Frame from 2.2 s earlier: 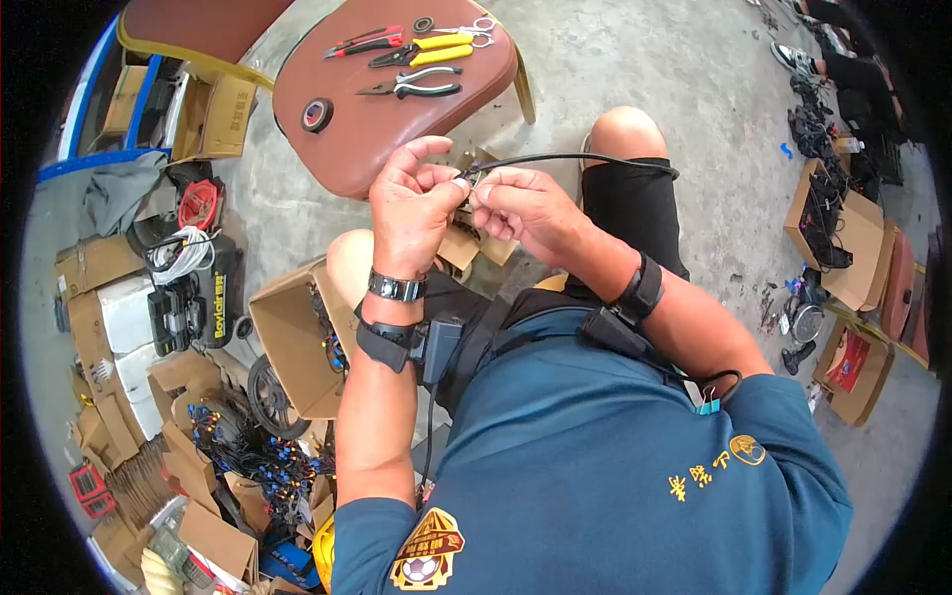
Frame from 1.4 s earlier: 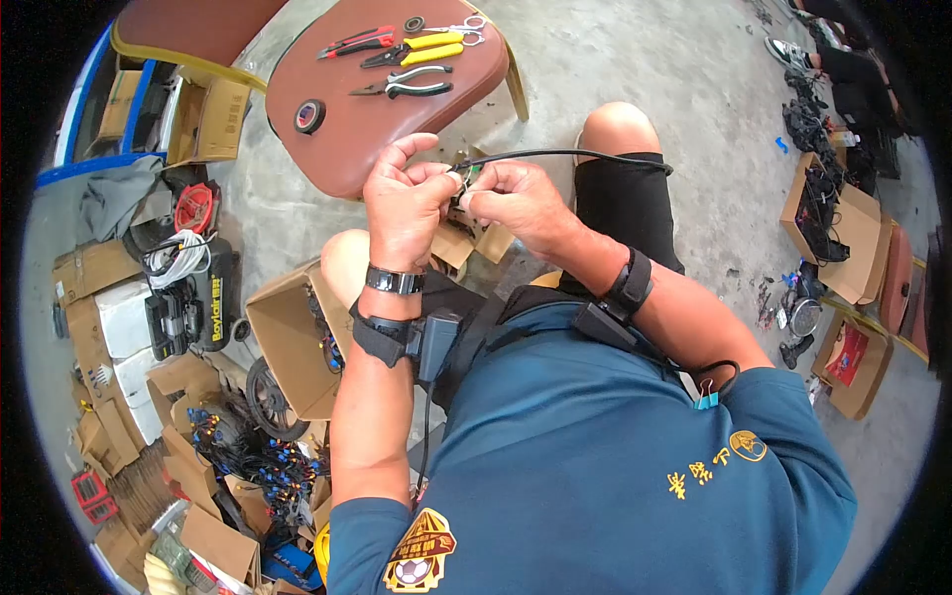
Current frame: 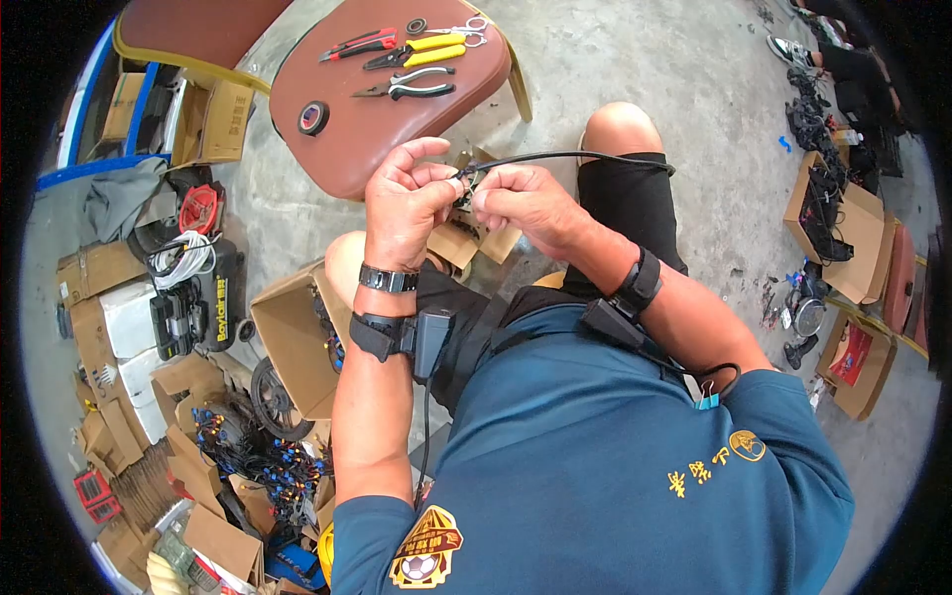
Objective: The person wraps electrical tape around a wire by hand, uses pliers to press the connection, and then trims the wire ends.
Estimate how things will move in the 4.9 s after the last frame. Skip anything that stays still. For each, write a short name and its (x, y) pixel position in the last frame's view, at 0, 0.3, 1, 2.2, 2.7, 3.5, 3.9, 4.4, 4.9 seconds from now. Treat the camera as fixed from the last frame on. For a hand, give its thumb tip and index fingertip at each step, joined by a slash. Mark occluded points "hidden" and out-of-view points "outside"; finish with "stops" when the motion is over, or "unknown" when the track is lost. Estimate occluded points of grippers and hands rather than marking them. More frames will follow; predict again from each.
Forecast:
black cable with spliced wires: (497, 162) (495, 160) (490, 165) (506, 198) (517, 217) (500, 205) (499, 210) (506, 217) (520, 233)
left hand: (458, 185)/(446, 144) (458, 182)/(441, 144) (461, 192)/(449, 153) (466, 229)/(463, 197) (471, 235)/(467, 205) (461, 235)/(460, 216) (448, 251)/(446, 238) (453, 256)/(459, 236) (489, 276)/(485, 267)
right hand: (479, 200)/(475, 207) (482, 199)/(481, 208) (476, 189)/(471, 189) (490, 213)/(479, 210) (499, 255)/(488, 252) (549, 204)/(526, 190) (587, 174)/(556, 178) (594, 176)/(566, 184) (579, 171)/(563, 195)

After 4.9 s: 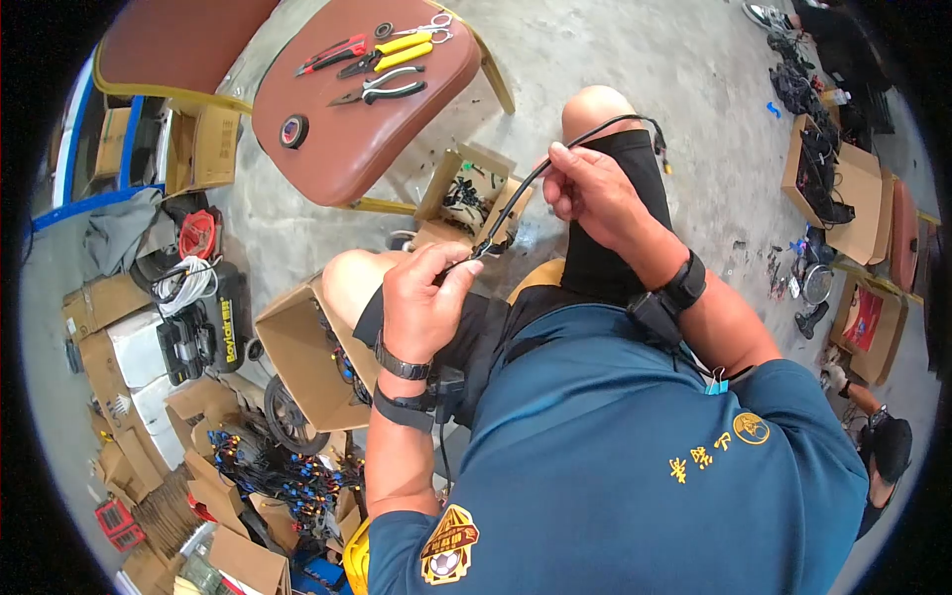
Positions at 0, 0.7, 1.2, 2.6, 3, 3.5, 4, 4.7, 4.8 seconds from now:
black cable with spliced wires: (501, 217) (484, 185) (484, 187) (473, 199) (479, 196) (482, 197) (477, 197) (472, 187) (472, 186)
left hand: (474, 265)/(469, 256) (454, 227)/(445, 214) (454, 222)/(452, 206) (462, 233)/(489, 218) (470, 227)/(489, 217) (479, 227)/(495, 223) (474, 231)/(477, 233) (478, 235)/(472, 227) (478, 225)/(468, 219)
right hand: (555, 148)/(542, 175) (492, 240)/(489, 220) (495, 223)/(499, 220) (496, 189)/(490, 183) (499, 189)/(491, 183) (499, 190)/(494, 184) (495, 191)/(490, 182) (491, 182)/(488, 176) (491, 181)/(488, 174)

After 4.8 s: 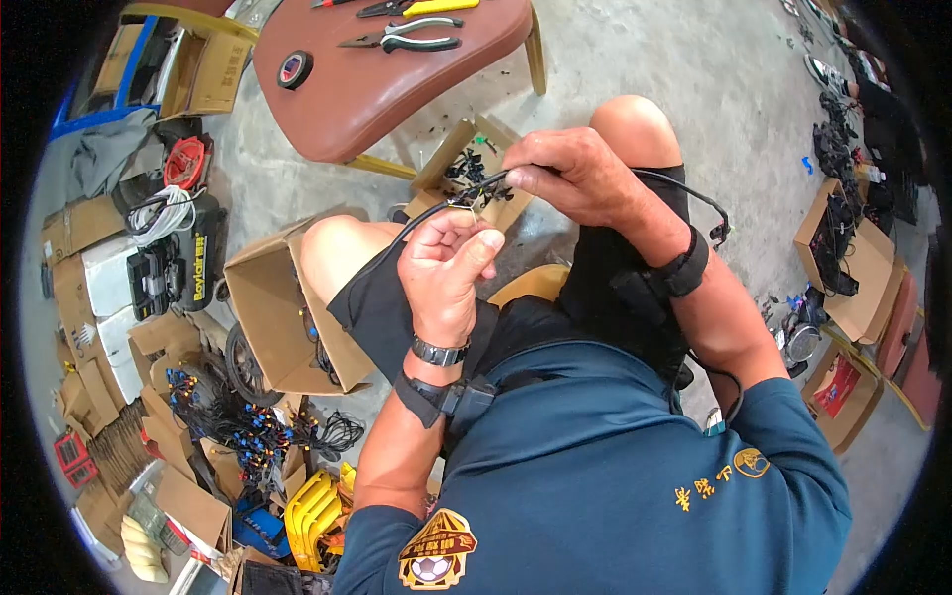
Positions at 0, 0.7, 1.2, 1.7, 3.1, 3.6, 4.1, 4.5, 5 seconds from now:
black cable with spliced wires: (491, 180) (489, 181) (490, 177) (491, 178) (489, 174) (489, 177) (496, 193) (515, 186) (532, 174)
left hand: (488, 230)/(477, 219) (476, 219)/(484, 222) (466, 215)/(484, 212) (470, 212)/(481, 207) (470, 234)/(485, 225) (480, 237)/(492, 234) (446, 238)/(445, 208) (454, 223)/(460, 210) (475, 202)/(479, 185)
right hand: (515, 179)/(513, 170) (515, 180)/(514, 171) (514, 178)/(511, 167) (515, 176)/(511, 168) (513, 174)/(508, 163) (514, 176)/(509, 166) (520, 192)/(515, 175) (537, 259)/(523, 240) (500, 225)/(490, 228)

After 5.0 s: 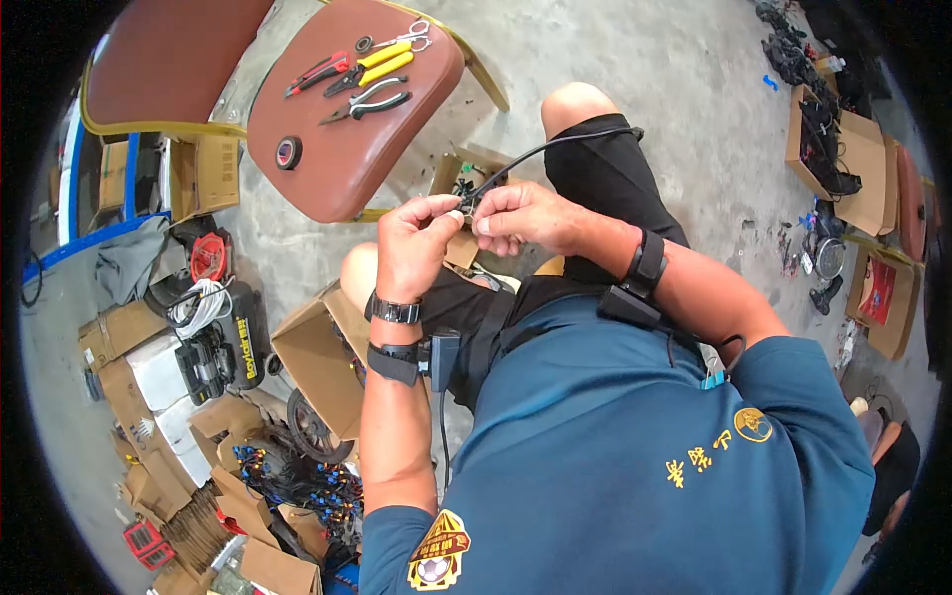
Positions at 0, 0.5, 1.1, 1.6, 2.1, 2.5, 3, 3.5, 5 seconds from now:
black cable with spliced wires: (494, 178) (496, 176) (494, 168) (499, 169) (495, 164) (494, 160) (493, 161) (494, 166) (485, 153)
left hand: (456, 215)/(456, 201) (461, 210)/(459, 190) (466, 205)/(459, 182) (470, 193)/(467, 171) (467, 193)/(461, 171) (464, 187)/(453, 166) (467, 190)/(454, 170) (464, 193)/(452, 168) (461, 182)/(444, 159)
right hand: (481, 227)/(476, 232) (482, 227)/(480, 233) (487, 220)/(485, 222) (496, 219)/(490, 223) (483, 213)/(480, 219) (483, 206)/(482, 209) (482, 211)/(481, 204) (488, 203)/(485, 213) (484, 197)/(492, 184)

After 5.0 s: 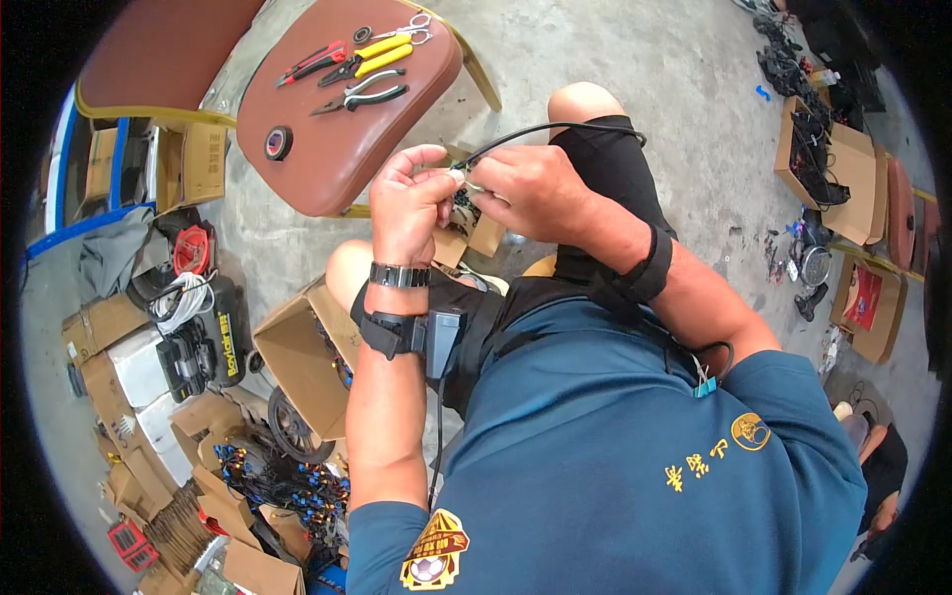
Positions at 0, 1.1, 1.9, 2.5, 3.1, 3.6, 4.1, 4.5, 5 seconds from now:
left hand: (458, 177)/(442, 153) (450, 165)/(434, 146) (450, 163)/(437, 145) (444, 157)/(423, 141) (448, 172)/(429, 149) (452, 175)/(437, 151) (449, 168)/(429, 143) (453, 168)/(438, 145) (452, 162)/(436, 139)
right hand: (481, 194)/(491, 181) (474, 183)/(479, 170) (475, 180)/(485, 169) (462, 192)/(461, 202) (459, 187)/(457, 183) (472, 189)/(472, 178) (472, 176)/(472, 191) (472, 195)/(479, 177) (465, 176)/(468, 185)

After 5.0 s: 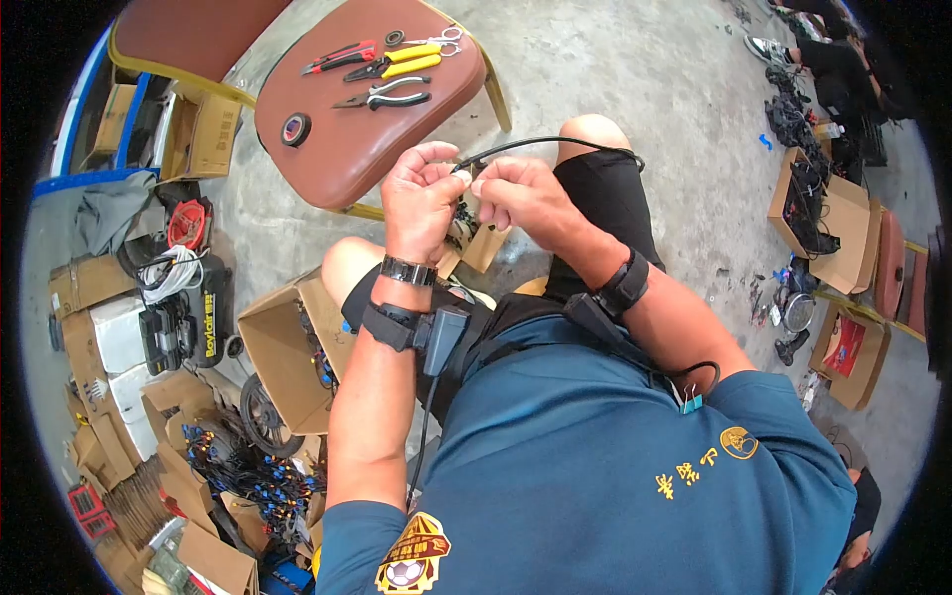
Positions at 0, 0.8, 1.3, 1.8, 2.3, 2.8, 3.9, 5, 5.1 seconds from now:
black cable with spliced wires: (489, 152) (494, 160) (493, 170) (496, 167) (520, 163) (502, 164) (504, 157) stops
left hand: (466, 172)/(455, 149) (466, 181)/(455, 155) (464, 192)/(454, 167) (466, 193)/(453, 174) (472, 193)/(472, 173) (475, 186)/(472, 166) (473, 181)/(465, 164) (474, 172)/(460, 151) (471, 173)/(457, 152)
right hand: (476, 188)/(478, 197) (475, 179)/(470, 183) (473, 189)/(473, 200) (485, 212)/(489, 200) (491, 207)/(488, 200) (497, 196)/(495, 189) (494, 198)/(499, 189) (490, 189)/(494, 198) (490, 192)/(495, 203)

